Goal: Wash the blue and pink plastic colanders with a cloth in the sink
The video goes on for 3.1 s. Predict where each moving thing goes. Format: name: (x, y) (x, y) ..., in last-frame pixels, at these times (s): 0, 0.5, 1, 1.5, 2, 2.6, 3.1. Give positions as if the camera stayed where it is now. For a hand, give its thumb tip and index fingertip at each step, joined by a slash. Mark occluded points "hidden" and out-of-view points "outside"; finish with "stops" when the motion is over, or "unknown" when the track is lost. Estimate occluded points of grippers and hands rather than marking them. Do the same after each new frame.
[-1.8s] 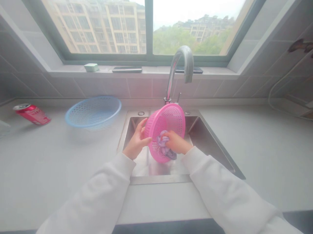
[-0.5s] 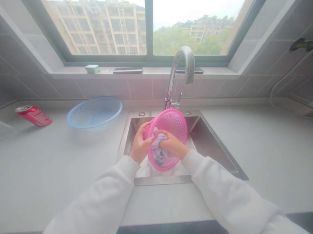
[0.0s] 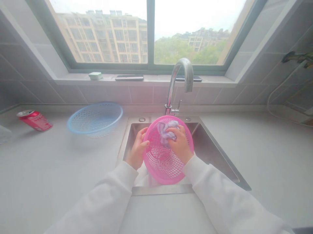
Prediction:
pink plastic colander: (168, 150) (172, 148) (173, 150) (166, 142) (157, 139) (164, 143) (160, 141)
purple and white striped cloth: (167, 132) (163, 135) (170, 129) (170, 132) (161, 139) (165, 134) (159, 140)
left hand: (151, 140)/(148, 129) (156, 144)/(153, 130) (159, 145)/(158, 129) (148, 141)/(149, 126) (142, 139)/(143, 126) (149, 144)/(147, 127) (148, 144)/(145, 125)
right hand: (168, 140)/(163, 132) (160, 144)/(155, 136) (170, 137)/(166, 132) (171, 138)/(166, 134) (166, 146)/(160, 142) (167, 141)/(162, 136) (165, 146)/(158, 142)

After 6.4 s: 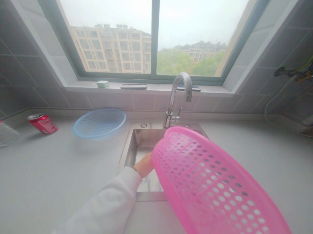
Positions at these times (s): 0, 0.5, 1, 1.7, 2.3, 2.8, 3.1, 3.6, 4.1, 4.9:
pink plastic colander: hidden (188, 173) (154, 142) (155, 151) (158, 151) (155, 151) (150, 148) (155, 149) (159, 153) (147, 144)
purple and white striped cloth: hidden hidden (189, 141) (163, 143) (175, 135) (172, 146) (173, 142) (177, 139) (180, 140) (168, 150)

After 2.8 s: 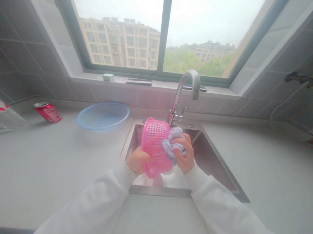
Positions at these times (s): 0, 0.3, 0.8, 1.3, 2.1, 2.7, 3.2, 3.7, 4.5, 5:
pink plastic colander: (157, 147) (153, 143) (157, 144) (161, 149) (150, 139) (152, 139) (161, 145) (160, 147) (155, 145) (157, 148)
purple and white striped cloth: (174, 144) (175, 140) (179, 138) (182, 139) (170, 147) (172, 149) (182, 140) (179, 143) (174, 142) (173, 143)
left hand: (156, 161)/(165, 137) (152, 156)/(159, 131) (154, 160)/(162, 135) (159, 166)/(168, 143) (153, 155)/(159, 134) (153, 158)/(162, 138) (160, 171)/(170, 149) (161, 171)/(172, 149) (161, 157)/(165, 144) (160, 159)/(163, 158)
right hand: (173, 145)/(171, 142) (174, 138)/(174, 135) (178, 136)/(178, 134) (179, 138)/(179, 137) (170, 144)/(170, 141) (172, 142)/(171, 141) (178, 136)/(179, 134) (180, 139)/(179, 137) (174, 140)/(179, 135) (171, 150)/(173, 144)

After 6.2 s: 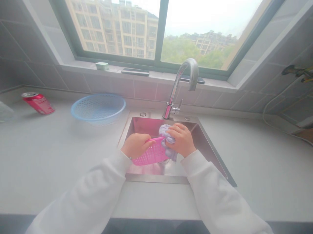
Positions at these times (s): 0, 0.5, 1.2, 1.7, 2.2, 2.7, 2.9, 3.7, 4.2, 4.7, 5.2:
pink plastic colander: (152, 151) (154, 148) (157, 140) (150, 151) (152, 146) (152, 145) (151, 148) (155, 146) (153, 148) (156, 145) (153, 149)
purple and white striped cloth: (168, 140) (169, 139) (180, 136) (166, 141) (177, 137) (170, 138) (168, 139) (174, 138) (175, 137) (173, 138) (171, 138)
left hand: (154, 140)/(147, 147) (153, 140)/(150, 140) (145, 131)/(145, 128) (164, 144)/(153, 144) (142, 133)/(137, 143) (160, 144)/(158, 135) (160, 146)/(152, 144) (149, 139)/(152, 133) (149, 138)/(140, 145) (150, 139)/(152, 133) (152, 138)/(146, 144)
right hand: (168, 137)/(166, 134) (168, 137)/(168, 133) (181, 132)/(179, 128) (164, 140)/(165, 137) (177, 133)/(175, 130) (170, 136)/(171, 134) (168, 136)/(169, 134) (175, 135)/(174, 132) (175, 133)/(174, 131) (174, 134)/(173, 131) (173, 135)/(171, 131)

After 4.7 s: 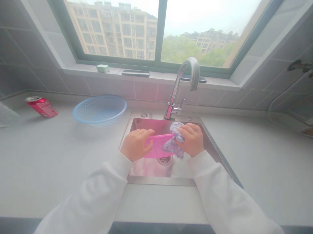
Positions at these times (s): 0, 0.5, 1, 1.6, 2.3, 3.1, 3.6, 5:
purple and white striped cloth: (175, 139) (173, 139) (176, 139) (182, 141) (174, 140) (175, 139) (176, 139) (180, 138)
left hand: (152, 140)/(154, 134) (153, 139)/(148, 146) (153, 141)/(153, 138) (147, 138)/(138, 147) (153, 138)/(145, 147) (155, 140)/(147, 148) (150, 138)/(152, 138) (141, 133)/(135, 143)

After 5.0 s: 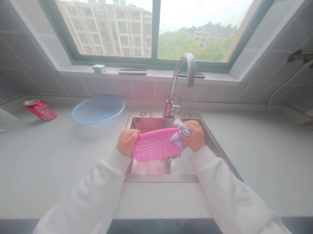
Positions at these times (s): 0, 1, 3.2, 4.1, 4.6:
pink plastic colander: (156, 145) (158, 144) (163, 136) (159, 139) (147, 130)
purple and white striped cloth: (179, 135) (183, 135) (187, 129) (176, 144) (172, 151)
left hand: (139, 132)/(134, 142) (144, 134)/(133, 143) (161, 147)/(162, 132) (146, 155)/(156, 132) (135, 132)/(140, 116)
right hand: (181, 132)/(179, 128) (184, 130)/(182, 128) (186, 128)/(186, 122) unknown

